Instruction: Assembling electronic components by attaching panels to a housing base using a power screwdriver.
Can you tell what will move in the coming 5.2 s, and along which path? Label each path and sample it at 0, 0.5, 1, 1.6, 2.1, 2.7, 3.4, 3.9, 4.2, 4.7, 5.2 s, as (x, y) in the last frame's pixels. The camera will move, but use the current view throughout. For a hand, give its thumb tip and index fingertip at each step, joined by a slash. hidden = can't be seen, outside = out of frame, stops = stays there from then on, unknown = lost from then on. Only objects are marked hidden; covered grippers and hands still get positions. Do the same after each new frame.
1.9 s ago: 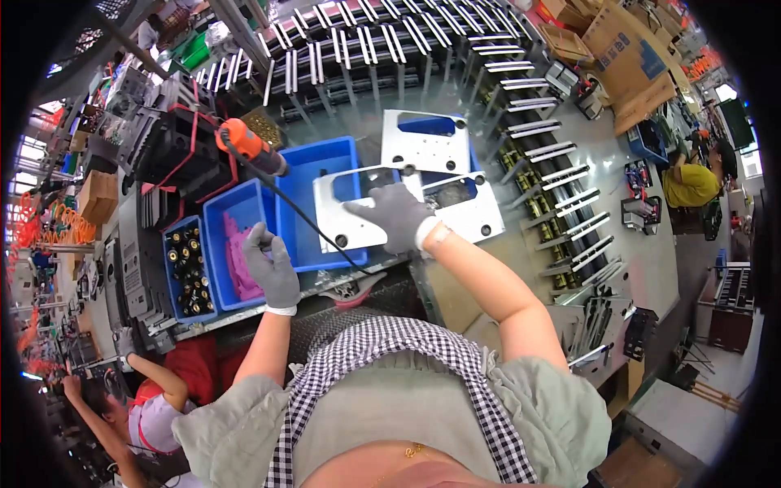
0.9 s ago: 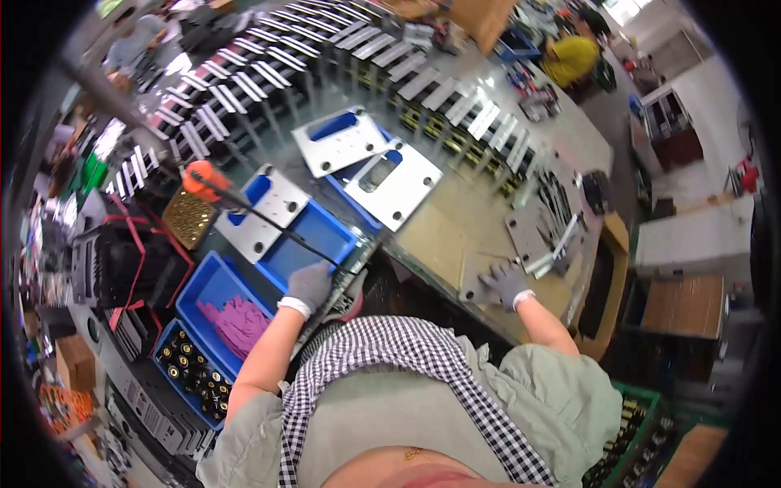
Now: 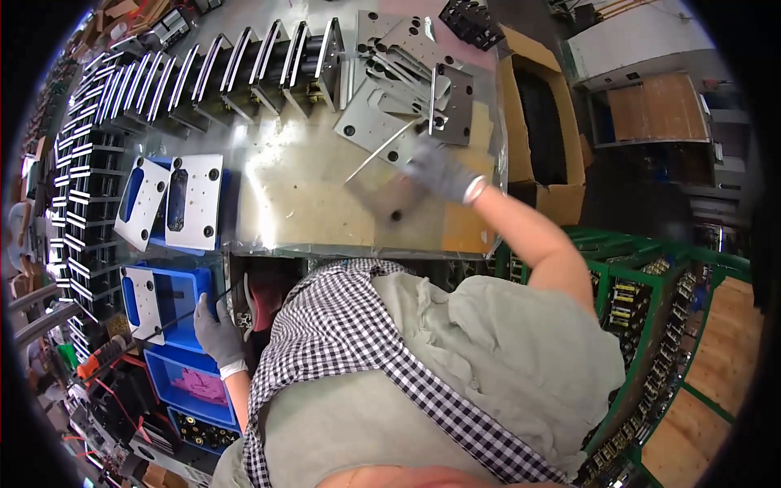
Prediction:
silver metal plate with slot: (143, 204) (143, 204) (143, 204) (143, 204) (143, 204) (143, 204) (143, 204) (143, 204) (143, 204) (141, 198) (154, 190)
silver metal plate with slot: (390, 189) (445, 117) (457, 112) stops
silver metal plate with slot: (381, 124) (381, 124) (372, 126) (326, 111) (176, 308) (181, 295) stops
silver metal plate with slot: hidden hidden hidden hidden hidden (137, 231) (176, 384) (177, 361) (168, 374) stops
silver metal plate with slot: hidden hidden hidden hidden hidden hidden hidden (224, 377) (210, 391) stops
left hand: (218, 303)/(202, 294) (233, 277)/(218, 267) (241, 267)/(230, 258) (205, 328)/(185, 338) (214, 370)/(207, 358) (238, 352)/(238, 346) (201, 419)/(193, 415) (174, 359)/(169, 351) (158, 378)/(145, 375) (146, 205)/(137, 196) (149, 183)/(153, 193)
right hand: (420, 174)/(399, 168) (456, 121)/(440, 113) (384, 160)/(393, 114) (355, 117)/(330, 95) (194, 305)/(167, 317) (184, 266)/(124, 222) (209, 376)/(177, 388) (250, 377)/(216, 387) (229, 390)/(206, 397) (221, 229)/(185, 226) (232, 227)/(185, 223)

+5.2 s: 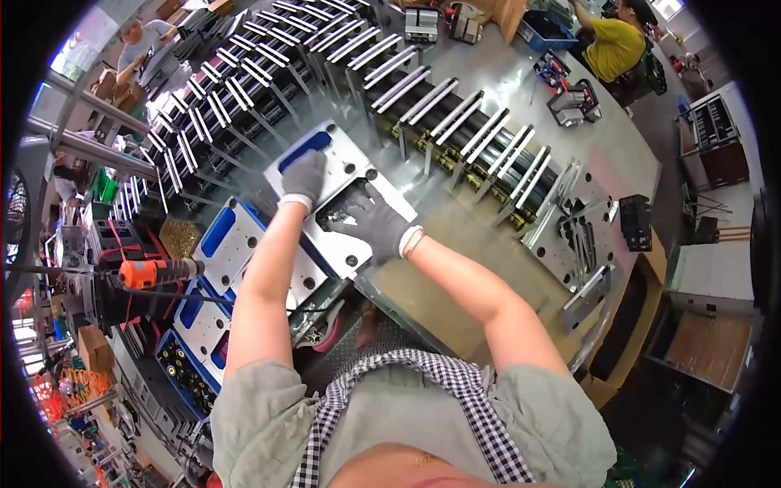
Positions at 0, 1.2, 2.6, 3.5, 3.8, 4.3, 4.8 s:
purple circuit board: hidden hidden hidden (361, 243) (354, 188) (349, 197) (344, 205)
purple circuit board: hidden hidden hidden (422, 252) (399, 196) (351, 187) (310, 149)
purple circuit board: hidden hidden hidden (458, 239) (422, 180) (373, 180) (359, 144)
left hand: (320, 152)/(315, 161) (360, 109)/(350, 92) (521, 329)/(539, 303) (372, 271)/(365, 238) (357, 208)/(340, 178) (382, 210)/(361, 162) (293, 173)/(298, 139)
right hand: (374, 263)/(335, 224) (564, 465)/(591, 470) outside (464, 238)/(423, 225) (438, 192)/(409, 183) (407, 177)/(379, 186) (377, 155)/(362, 156)

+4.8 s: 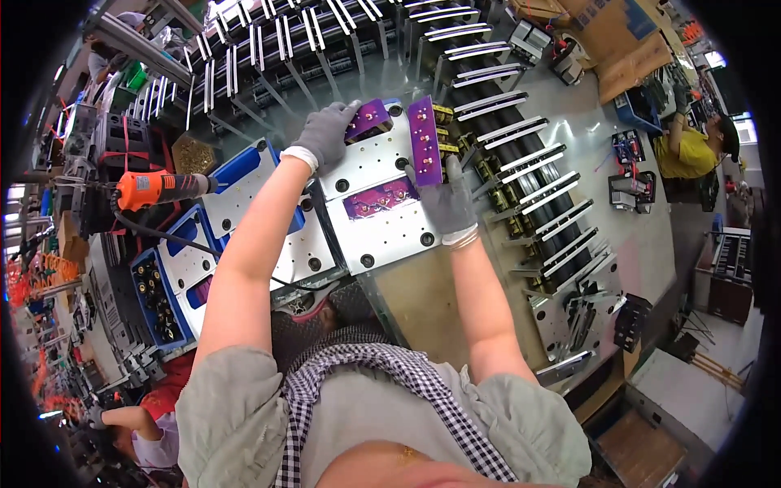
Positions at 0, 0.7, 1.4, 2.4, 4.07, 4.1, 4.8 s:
purple circuit board: (425, 143) (275, 224) (265, 236) (282, 229) (269, 227) stops
left hand: (339, 137)/(358, 103) (275, 241)/(261, 204) (279, 259)/(256, 208) (274, 246)/(275, 205) (299, 366)/(273, 336) (305, 371)/(279, 343) (399, 394)/(403, 361)
right hand: (440, 164)/(421, 155) (322, 235)/(332, 202) (327, 218)/(328, 212) (338, 235)/(341, 229) outside outside outside

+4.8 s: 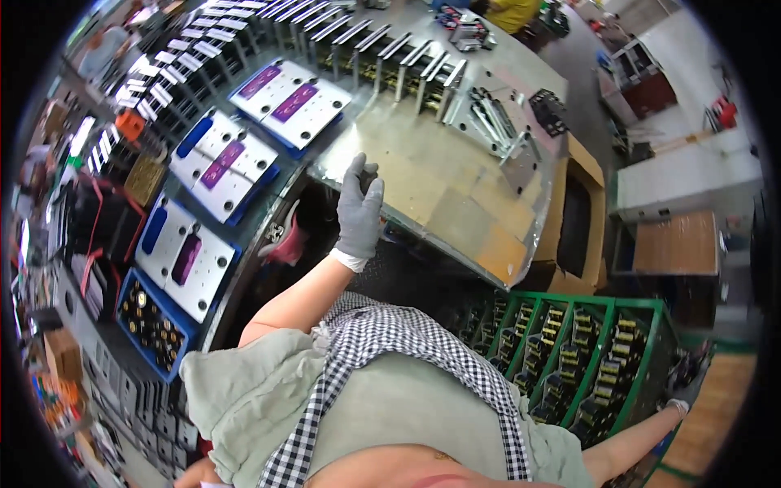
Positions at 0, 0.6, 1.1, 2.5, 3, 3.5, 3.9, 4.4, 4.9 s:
purple circuit board: hidden (602, 204) (321, 218) (194, 262) stops
purple circuit board: hidden (635, 253) (266, 183) (156, 217) (153, 235) (153, 235) (153, 235) (156, 235) (165, 231)
purple circuit board: hidden (673, 294) (353, 168) (192, 184) (170, 167) (202, 140) (196, 144) (189, 150) (189, 150)
left hand: (380, 180)/(364, 154) (480, 177)/(499, 186) (290, 224)/(291, 204) (163, 228)/(149, 205) (177, 175)/(170, 164) (205, 144)/(199, 129) (196, 150)/(194, 141) (188, 233)/(157, 212) (210, 267)/(178, 240)
right hand: (705, 365)/(701, 349) (657, 317)/(658, 253) (341, 202)/(336, 165) (205, 183)/(195, 194) (211, 167)/(218, 166) (239, 125)/(244, 126) (236, 127)/(240, 128) (238, 126)/(242, 127) (232, 123)/(238, 113)

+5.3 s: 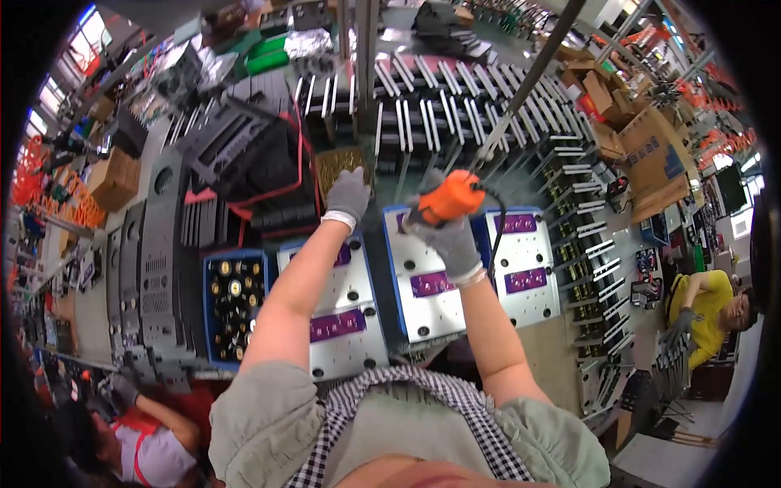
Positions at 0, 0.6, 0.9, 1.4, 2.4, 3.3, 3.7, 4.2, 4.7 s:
orange power screwdriver: (447, 201) (426, 243) (423, 263) (468, 241) (379, 261) (370, 243) (387, 233) (388, 241) (391, 245)
handful of small brass screws: hidden hidden (348, 173) (319, 271) (316, 288) (320, 286) (321, 294) stops
left hand: (367, 190)/(356, 177) (353, 162)/(355, 159) (352, 160)/(355, 159) (317, 250)/(323, 247) (303, 263)/(327, 282) (309, 259)/(327, 286) (318, 274)/(335, 280) (322, 285)/(331, 288) (324, 286)/(330, 288)
right hand: (410, 233)/(420, 200) (396, 271)/(401, 236) (393, 287)/(400, 247) (426, 264)/(439, 214) (373, 268)/(384, 189) (348, 241)/(372, 193) (342, 233)/(381, 195) (346, 242)/(380, 206) (350, 244)/(377, 215)

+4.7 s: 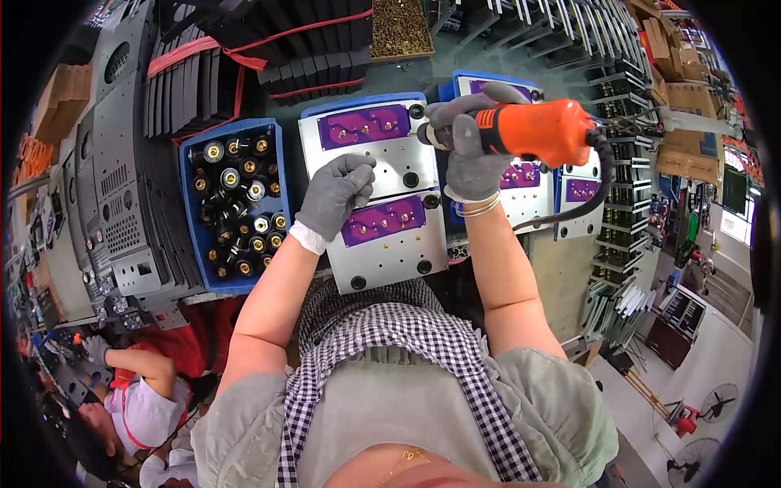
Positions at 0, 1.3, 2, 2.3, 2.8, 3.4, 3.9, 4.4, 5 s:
orange power screwdriver: (519, 132) (490, 137) (446, 128) (448, 113) (400, 63) (420, 87) (468, 157) (532, 212) (588, 302)
handful of small brass screws: (360, 177) (324, 178) (307, 176) (308, 173) (292, 190) (295, 180) (302, 183) (334, 197) (383, 238)
left hand: (366, 166)/(372, 167) (308, 150)/(330, 161) (285, 149)/(310, 157) (290, 145)/(318, 142) (286, 166)/(298, 158) (279, 148)/(301, 158) (278, 144)/(308, 158) (299, 170)/(332, 171) (352, 213)/(385, 230)
right hand: (453, 116)/(489, 83) (444, 120)/(478, 47) (414, 119)/(445, 20) (390, 95)/(437, 23) (325, 72)/(361, 34) (338, 86)/(382, 23) (397, 142)/(456, 41) (496, 191)/(528, 107) (584, 298)/(533, 265)

